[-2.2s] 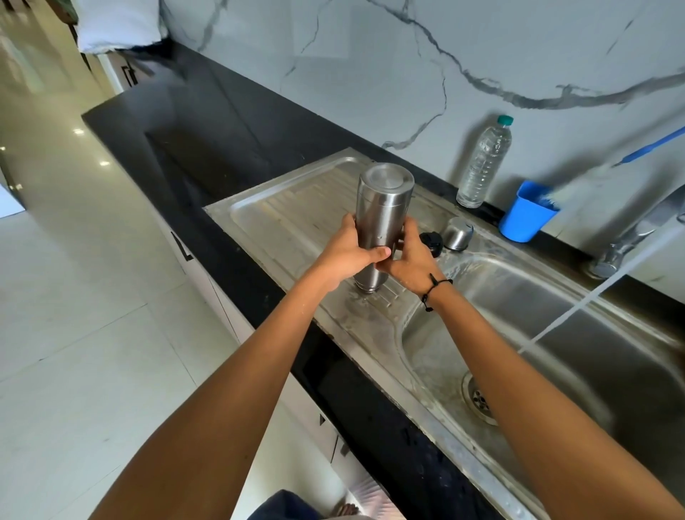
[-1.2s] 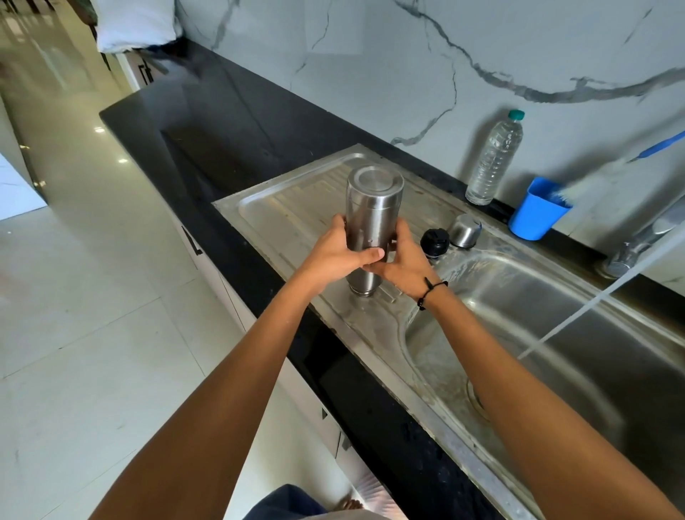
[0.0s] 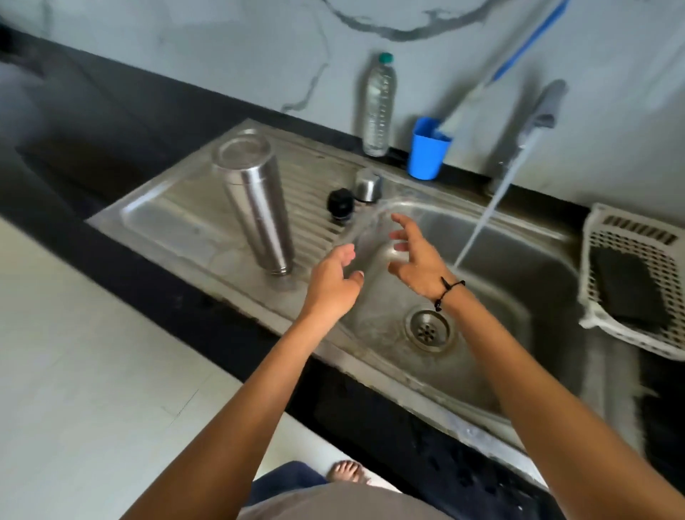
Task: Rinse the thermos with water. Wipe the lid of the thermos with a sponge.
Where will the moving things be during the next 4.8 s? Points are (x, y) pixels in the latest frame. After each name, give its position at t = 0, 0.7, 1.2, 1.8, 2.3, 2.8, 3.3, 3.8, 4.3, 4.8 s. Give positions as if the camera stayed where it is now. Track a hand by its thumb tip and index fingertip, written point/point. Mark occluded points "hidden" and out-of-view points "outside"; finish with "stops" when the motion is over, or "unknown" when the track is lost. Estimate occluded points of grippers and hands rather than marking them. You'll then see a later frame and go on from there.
steel thermos cup lid: (367, 185) (367, 185) (367, 185) (367, 185) (367, 185) (367, 185) (371, 175) (405, 180) (447, 211) (465, 232)
dark grey sponge pad: (627, 287) (627, 287) (627, 287) (616, 270) (550, 234) (430, 242) (425, 219) (434, 226) (492, 246) (501, 248)
chrome tap handle: (496, 184) (504, 171) (499, 176) (496, 183) stops
left hand: (356, 276)/(351, 249) (467, 201)/(476, 177) (470, 204)/(478, 186) (542, 249)/(560, 234) (493, 230)/(508, 214) (391, 207)/(404, 195) (379, 190)/(376, 172) (409, 171)/(402, 159) (428, 198)/(440, 205) (462, 215)/(462, 228)
right hand: (389, 265)/(391, 214) (505, 186)/(506, 159) (500, 189)/(507, 162) (604, 283)/(620, 277) (570, 229)/(570, 221) (452, 229)/(433, 222) (444, 201)/(424, 200) (446, 206)/(434, 208) (483, 236)/(496, 233) (500, 242)/(533, 215)

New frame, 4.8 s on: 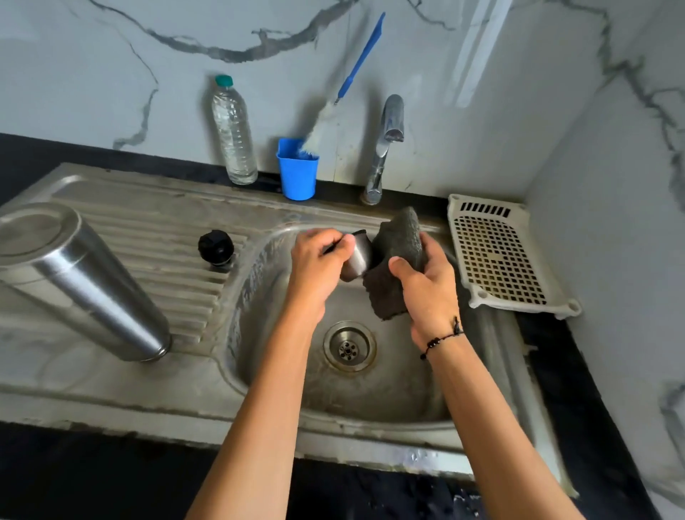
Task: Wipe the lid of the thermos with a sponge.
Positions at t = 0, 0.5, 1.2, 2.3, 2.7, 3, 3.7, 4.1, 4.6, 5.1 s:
steel thermos cup lid: (356, 255) (329, 246) (341, 248) (349, 244) (327, 245) (338, 251) (332, 249) (343, 240) (331, 242) (333, 244)
dark grey sponge pad: (393, 263) (324, 231) (359, 266) (362, 247) (322, 224) (355, 296) (337, 251) (353, 290) (354, 287) (354, 283)
left hand: (349, 238)/(353, 252) (312, 211)/(337, 222) (298, 198)/(348, 228) (285, 201)/(343, 221) (275, 184)/(335, 207) (293, 206)/(342, 222) (294, 193)/(345, 218) (293, 206)/(352, 225) (288, 203)/(344, 218) (276, 216)/(333, 228)
right hand: (391, 259)/(411, 225) (340, 287)/(329, 233) (348, 273)/(352, 214) (343, 266)/(348, 209) (332, 265)/(333, 205) (323, 289)/(326, 263) (331, 273)/(344, 217) (327, 276)/(328, 253) (346, 278)/(341, 203) (344, 275)/(331, 247)

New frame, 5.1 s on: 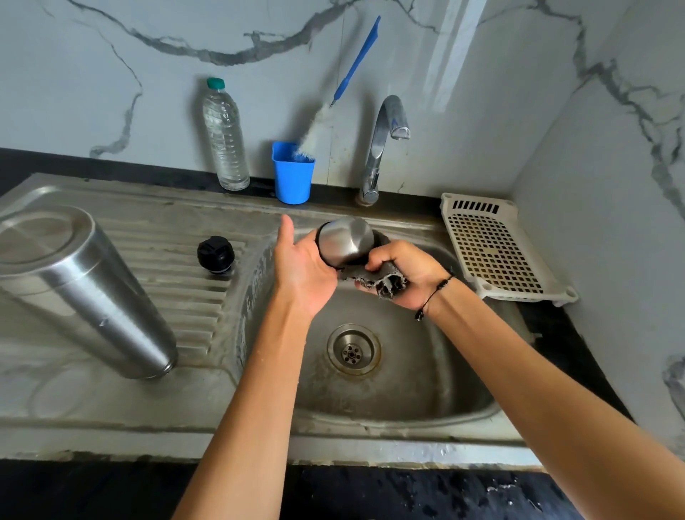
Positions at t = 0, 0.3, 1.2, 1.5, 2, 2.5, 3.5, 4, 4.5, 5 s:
steel thermos cup lid: (345, 242) (333, 253) (343, 266) (337, 260) (339, 262) (341, 244) (364, 237) (349, 239) (334, 252) (292, 233)
dark grey sponge pad: (377, 279) (350, 233) (339, 243) (344, 242) (343, 242) (370, 287) (385, 279) (383, 267) (345, 277) (321, 257)
left hand: (286, 217)/(343, 227) (303, 207)/(350, 229) (313, 206)/(354, 237) (313, 201)/(351, 230) (296, 206)/(343, 234) (306, 198)/(350, 217) (333, 194)/(368, 207) (411, 257)/(376, 260) (291, 209)/(350, 224) (270, 219)/(293, 224)
right hand: (360, 272)/(344, 246) (356, 300)/(338, 228) (362, 286)/(347, 234) (336, 285)/(343, 231) (360, 275)/(337, 223) (327, 280)/(347, 244) (343, 253)/(354, 228) (363, 229)/(351, 256) (344, 239)/(332, 222) (287, 233)/(291, 212)

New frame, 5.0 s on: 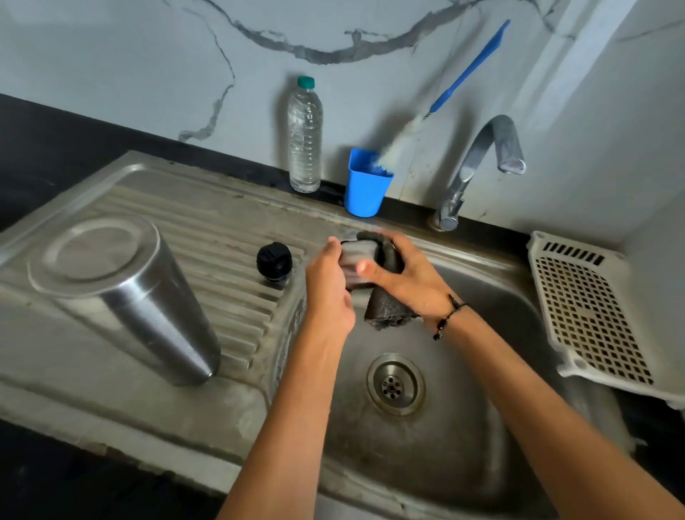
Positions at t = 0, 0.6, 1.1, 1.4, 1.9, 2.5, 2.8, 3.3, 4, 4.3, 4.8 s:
steel thermos cup lid: (359, 261) (316, 217) (309, 228) (302, 229) stops
black thermos stopper: (274, 262) (274, 262) (279, 258) (282, 256) (338, 239) (406, 288) (410, 300) (415, 266) (408, 271) (401, 275) (418, 286)
dark grey sponge pad: (386, 295) (327, 225) (321, 215) (334, 240) (393, 263) (443, 341) (435, 326) (450, 291) (443, 297) (420, 285) (445, 347)
left hand: (337, 239)/(360, 248) (313, 217)/(322, 212) (299, 212)/(303, 210) (297, 262)/(278, 233) (325, 208)/(337, 236) (396, 248)/(403, 277) (404, 261)/(407, 289) (403, 231)/(409, 254) (396, 238)/(400, 265) (393, 236)/(402, 266) (408, 239)/(406, 272)
right hand: (353, 262)/(362, 238) (310, 247)/(316, 213) (303, 222)/(313, 193) (311, 236)/(324, 209) (368, 249)/(389, 210) (422, 328)/(449, 279) (419, 334)/(442, 281) (428, 276)/(443, 291) (418, 283)/(437, 291) (420, 298)/(424, 244) (393, 308)/(411, 292)

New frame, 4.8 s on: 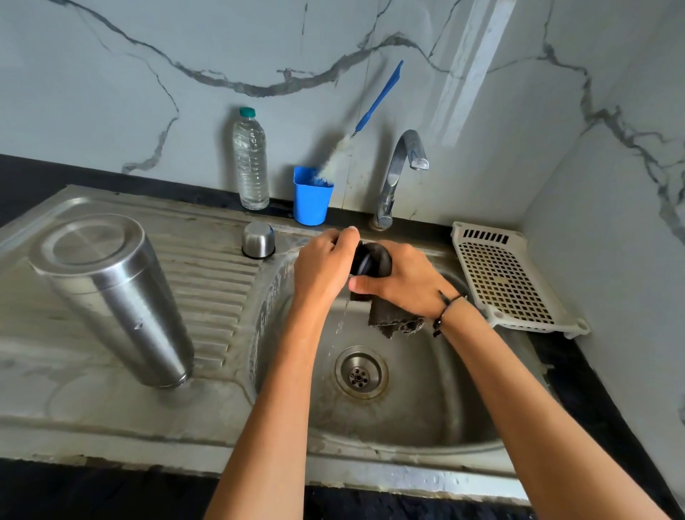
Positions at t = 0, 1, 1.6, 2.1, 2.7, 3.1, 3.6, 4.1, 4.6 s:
black thermos stopper: (362, 259) (358, 262) (361, 260) (361, 264) (356, 264) (355, 267) (362, 257) (365, 246) (349, 247)
dark grey sponge pad: (390, 306) (380, 305) (389, 301) (383, 305) (382, 302) (371, 311) (388, 297) (395, 292) (387, 274)
left hand: (349, 225)/(352, 251) (346, 229)/(351, 250) (346, 227)/(347, 252) (352, 243)/(358, 249) (349, 232)/(344, 259) (358, 250)/(362, 246) (353, 229)/(357, 222) (361, 248)/(364, 222) (346, 240)/(336, 219)
right hand: (345, 280)/(358, 268) (348, 272)/(359, 256) (364, 274)/(370, 258) (357, 276)/(362, 267) (356, 279)/(366, 254) (354, 283)/(353, 275) (365, 271)/(369, 252) (373, 265)/(370, 253) (370, 252)/(379, 227)

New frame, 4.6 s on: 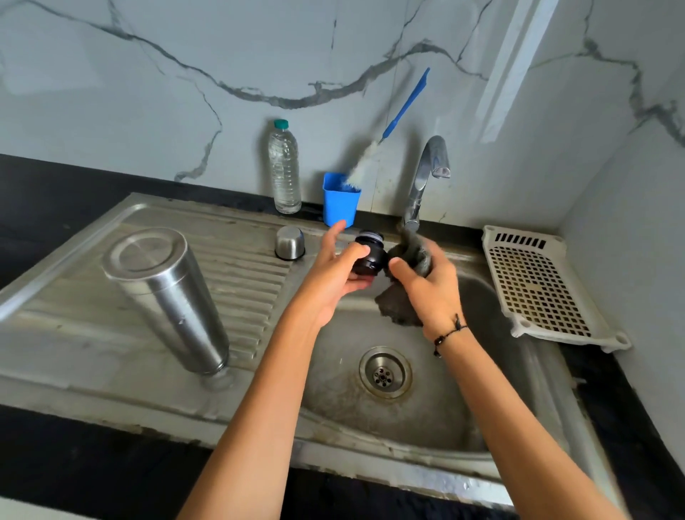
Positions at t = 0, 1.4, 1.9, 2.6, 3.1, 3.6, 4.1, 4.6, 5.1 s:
black thermos stopper: (368, 254) hidden (400, 269) (382, 268) (387, 278) (390, 277) (398, 288) (398, 284) (403, 281)
dark grey sponge pad: (405, 281) (378, 271) (435, 312) (407, 319) (412, 326) (421, 323) (429, 334) (426, 334) (434, 328)
left hand: (365, 248)/(357, 227) (359, 233)/(365, 253) (384, 234)/(381, 257) (370, 240)/(372, 262) (380, 236)/(381, 271) (377, 238)/(378, 264) (398, 249)/(382, 273) (380, 243)/(377, 274) (384, 242)/(382, 261)
right hand: (388, 259)/(397, 235) (386, 297)/(387, 237) (391, 311)/(388, 285) (373, 296)/(385, 257) (376, 310)/(386, 275) (374, 314)/(385, 295) (385, 320)/(399, 290) (376, 317)/(388, 300) (386, 306)/(386, 289)

